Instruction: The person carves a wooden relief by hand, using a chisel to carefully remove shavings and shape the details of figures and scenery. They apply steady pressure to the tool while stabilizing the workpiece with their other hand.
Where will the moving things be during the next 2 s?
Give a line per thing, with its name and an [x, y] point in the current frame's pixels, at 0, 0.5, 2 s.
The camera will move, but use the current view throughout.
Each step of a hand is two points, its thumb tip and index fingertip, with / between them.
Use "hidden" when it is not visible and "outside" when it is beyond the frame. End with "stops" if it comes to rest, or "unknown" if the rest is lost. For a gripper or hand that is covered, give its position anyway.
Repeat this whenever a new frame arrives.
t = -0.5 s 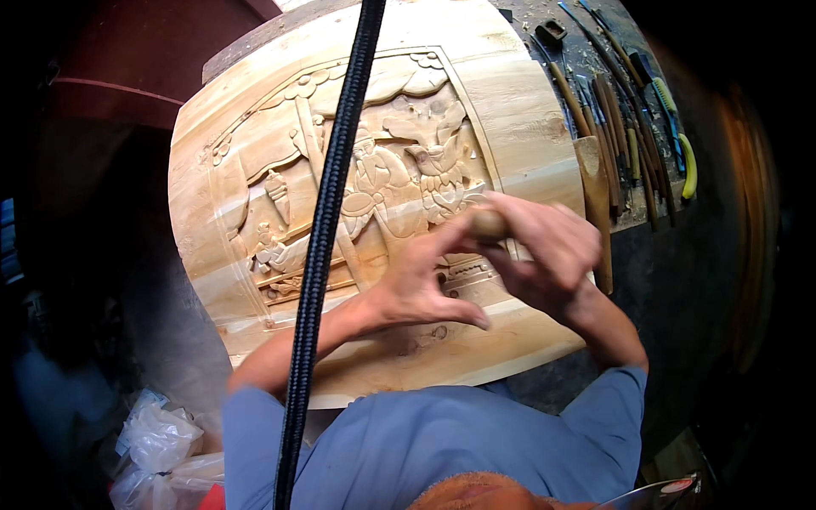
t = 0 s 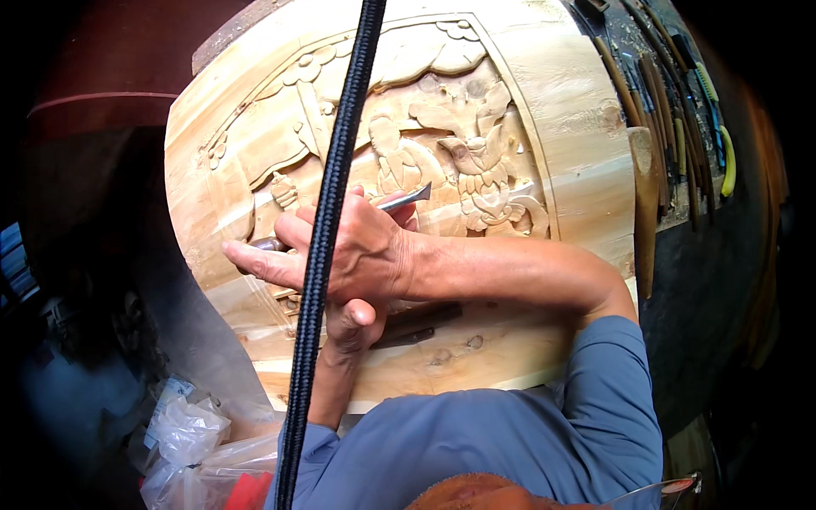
wood-handled carving chisel: [342, 221] [348, 216] [347, 202]
left hand: [354, 332]/[353, 190] [391, 307]/[374, 191] [404, 283]/[355, 181]
right hand: [287, 268]/[240, 245] [302, 262]/[249, 246] [291, 238]/[247, 223]

